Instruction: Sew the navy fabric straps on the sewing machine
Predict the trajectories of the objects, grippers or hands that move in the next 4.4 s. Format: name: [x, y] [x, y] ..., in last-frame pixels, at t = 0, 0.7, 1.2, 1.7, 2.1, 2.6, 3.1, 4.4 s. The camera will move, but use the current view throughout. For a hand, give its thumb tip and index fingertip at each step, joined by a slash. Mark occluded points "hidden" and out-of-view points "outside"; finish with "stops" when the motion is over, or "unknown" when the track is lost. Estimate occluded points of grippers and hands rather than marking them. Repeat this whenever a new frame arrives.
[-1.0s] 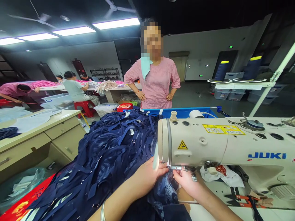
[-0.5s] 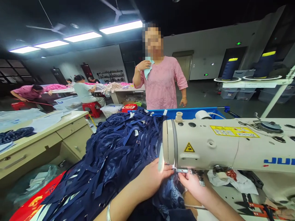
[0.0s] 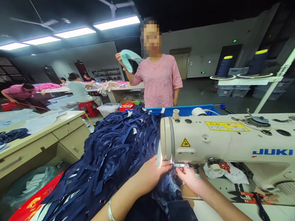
navy patterned fabric piece with straps: [169, 188] [169, 186] [170, 184] [165, 189] [164, 192] [161, 176] [164, 188] [162, 190]
left hand: [169, 172]/[177, 168] [167, 173]/[176, 170] [168, 174]/[175, 169] [159, 177]/[167, 173] [159, 175]/[162, 177] [156, 165]/[157, 168] [161, 168]/[161, 171] [162, 169]/[161, 173]

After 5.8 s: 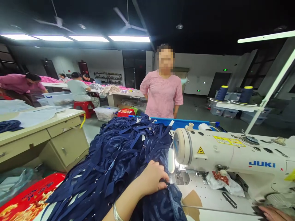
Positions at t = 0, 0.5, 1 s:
left hand: [167, 188]/[169, 184] [169, 188]/[173, 186] [168, 188]/[175, 179]

